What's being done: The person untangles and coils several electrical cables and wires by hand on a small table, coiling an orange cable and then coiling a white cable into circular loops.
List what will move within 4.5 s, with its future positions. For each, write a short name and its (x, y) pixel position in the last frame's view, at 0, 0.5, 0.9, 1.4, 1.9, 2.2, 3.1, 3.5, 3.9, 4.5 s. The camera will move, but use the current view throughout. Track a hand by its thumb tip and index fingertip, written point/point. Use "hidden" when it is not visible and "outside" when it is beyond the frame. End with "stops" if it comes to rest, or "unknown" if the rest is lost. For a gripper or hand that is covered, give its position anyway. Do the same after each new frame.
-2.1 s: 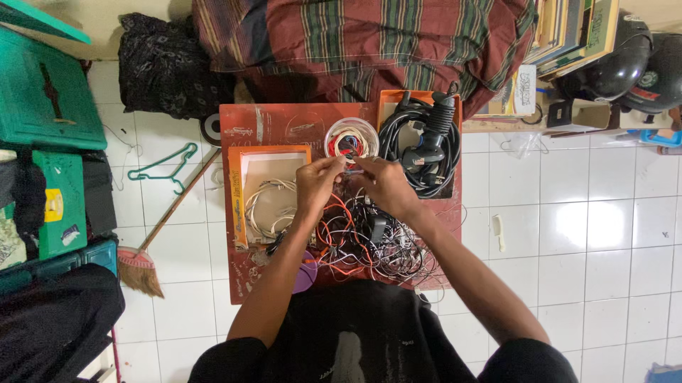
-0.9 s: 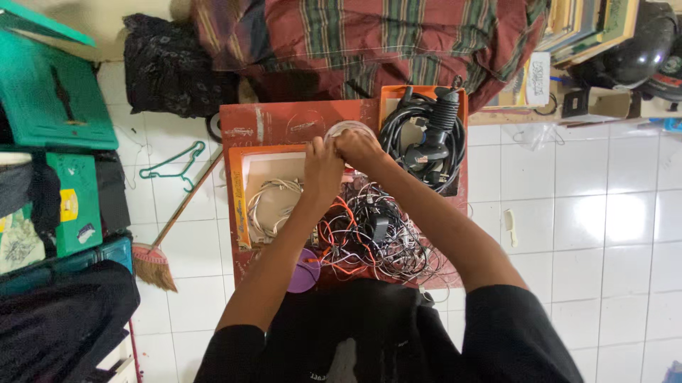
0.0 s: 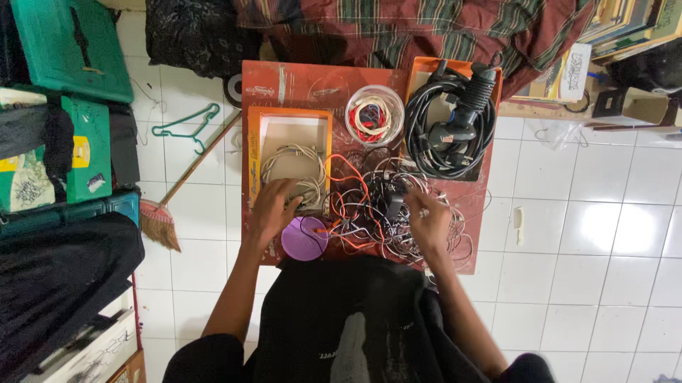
small bundled black cable: hidden (295, 192) (290, 189) (355, 193) (365, 100) hidden hidden hidden hidden hidden
white cable: hidden hidden hidden hidden hidden hidden hidden (348, 223) (337, 221) (287, 244)
left hand: (296, 196)/(293, 183) (270, 178)/(256, 166) (294, 198)/(286, 192) (346, 202)/(350, 191) (358, 155)/(357, 121) (353, 154)/(356, 126) (355, 215)/(350, 198) (334, 225)/(332, 212) (295, 228)/(295, 217) (232, 240)/(234, 224)
right hand: (411, 197)/(411, 188) (350, 220)/(345, 210) (327, 219)/(321, 210) (362, 194)/(354, 172) (374, 101)/(373, 97) (367, 107)/(363, 105) (409, 217)/(408, 211) (366, 221)/(370, 202) (443, 233)/(442, 229) (434, 238)/(434, 236)

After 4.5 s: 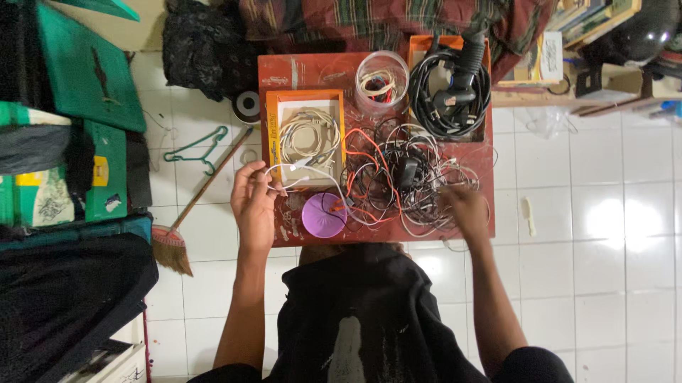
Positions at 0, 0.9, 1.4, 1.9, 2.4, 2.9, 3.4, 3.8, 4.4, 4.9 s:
white cable: (311, 181) (424, 202) (485, 164) (401, 198) (419, 215) (439, 183) (396, 207) (394, 198) stops
left hand: (262, 176)/(263, 164) (428, 213)/(425, 198) (392, 201)/(390, 198) (379, 171)/(375, 165) (411, 220)/(414, 211) (391, 198)/(397, 191) (392, 191)/(389, 181) (392, 191)/(398, 182) (378, 188)/(393, 196) (380, 201)/(390, 184)
right hand: (445, 188)/(445, 189) (421, 228)/(411, 220) (603, 134)/(593, 136) (418, 185)/(416, 210) (480, 149)/(458, 151) (484, 155)/(486, 159) (407, 186)/(398, 209) (421, 173)/(419, 192) (402, 179)/(393, 194) (411, 174)/(407, 190)

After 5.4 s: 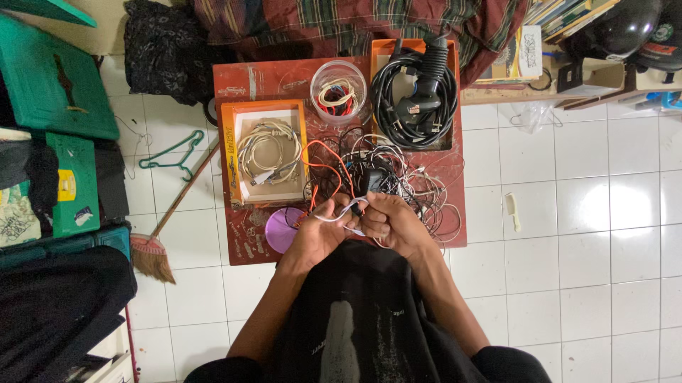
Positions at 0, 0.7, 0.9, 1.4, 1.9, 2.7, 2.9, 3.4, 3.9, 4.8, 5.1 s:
white cable: (350, 212) (358, 211) (353, 205) (352, 208) (357, 190) (333, 153) (329, 148) (335, 111) (331, 100) hidden hidden
left hand: (328, 203)/(344, 206) (348, 210)/(352, 202) (343, 205)/(349, 202) (344, 210)/(352, 215) (352, 204)/(352, 183) (336, 168)/(331, 152) (333, 158)/(333, 149) (342, 122)/(340, 116) (346, 126)/(343, 123) (335, 138)/(342, 126) (334, 142)/(341, 132)
right hand: (372, 193)/(366, 207) (376, 187)/(372, 200) (373, 185)/(363, 198) (369, 188)/(361, 204) (385, 167)/(375, 182) (348, 157)/(344, 153) (333, 162)/(327, 162) (353, 131)/(348, 113) (347, 104)/(338, 97) (344, 127)/(346, 127) (349, 132)/(345, 131)

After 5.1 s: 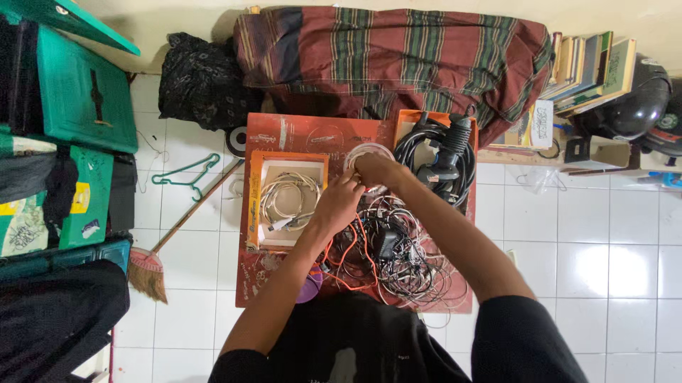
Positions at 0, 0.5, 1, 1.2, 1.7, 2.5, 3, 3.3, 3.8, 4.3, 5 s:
orange cable: (351, 255) (351, 255) (351, 255) (351, 255) (351, 255) (342, 262) (335, 305) (344, 314) (359, 264) (380, 274) (440, 362)
left hand: (353, 198)/(360, 188) (338, 219)/(345, 203) (314, 231)/(319, 217) (315, 235)/(317, 224) (341, 270)/(337, 260) (328, 272)/(323, 266) (312, 279)/(322, 279) (305, 293)/(314, 304) (205, 260)/(204, 256) (163, 254)/(164, 254) (328, 269)/(301, 235)
right hand: (366, 181)/(361, 178) (361, 165)/(360, 165) (408, 164)/(393, 154) (446, 198)/(436, 187) (383, 241)/(383, 230) (346, 291)/(342, 283) (367, 305)/(359, 291) (371, 264)/(360, 281) (522, 230)/(513, 240) (660, 265)/(645, 271) (509, 337)/(488, 348)

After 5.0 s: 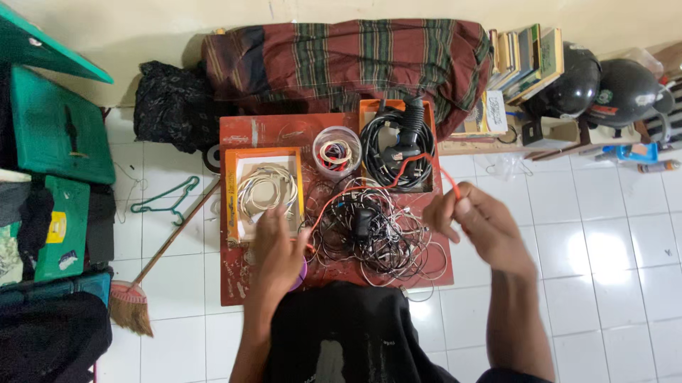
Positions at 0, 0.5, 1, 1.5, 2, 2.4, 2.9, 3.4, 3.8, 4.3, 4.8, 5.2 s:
orange cable: (389, 184) (376, 199) (361, 216) (339, 219) (344, 226) (353, 226) (349, 224) (344, 228) (340, 221) (334, 223) (308, 227) (341, 244)
left hand: (310, 228)/(282, 205) (382, 212)/(385, 205) (363, 222)/(358, 205) (329, 203)/(339, 205) (333, 210)/(341, 217) (345, 212)/(360, 211) (340, 208)/(358, 209) (338, 214)/(351, 223) (334, 216)/(346, 211) (329, 217)/(342, 208) (297, 204)/(304, 198) (336, 224)/(339, 220)
right hand: (459, 200)/(447, 220) (406, 189)/(388, 191) (371, 214)/(360, 229) (353, 232)/(350, 255) (384, 232)/(377, 232) (368, 201)/(359, 216) (366, 209)/(368, 201) (364, 208)/(361, 201) (352, 225)/(354, 211) (340, 234)/(341, 223) (364, 296)/(358, 284) (374, 251)/(365, 242)

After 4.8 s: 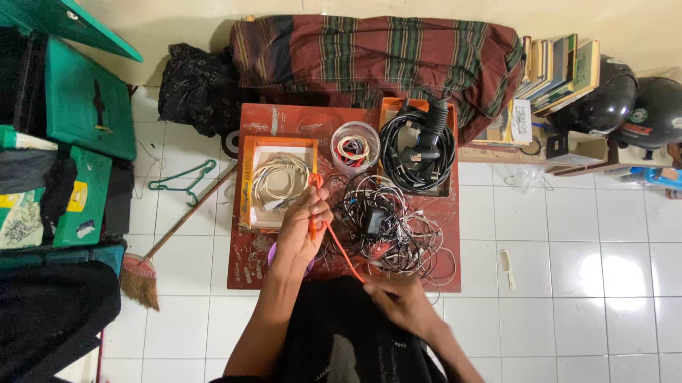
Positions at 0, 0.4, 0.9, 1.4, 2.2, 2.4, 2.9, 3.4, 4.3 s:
orange cable: (319, 216) (350, 236) (364, 240) (368, 236) (362, 225) (357, 227) (332, 219) (343, 232) (356, 245)
left hand: (311, 190)/(318, 185) (347, 214)/(351, 210) (362, 221)/(373, 226) (366, 225)/(379, 237) (360, 223)/(374, 211) (360, 227)/(369, 223) (322, 199)/(335, 204) (333, 207)/(344, 215) (356, 223)/(373, 230)
right hand: (368, 290)/(363, 277) (383, 244)/(375, 234) (378, 219)/(380, 211) (383, 214)/(389, 204) (363, 241)/(364, 229) (362, 247)/(361, 233) (358, 261)/(355, 255) (398, 261)/(392, 255) (369, 242)/(376, 240)

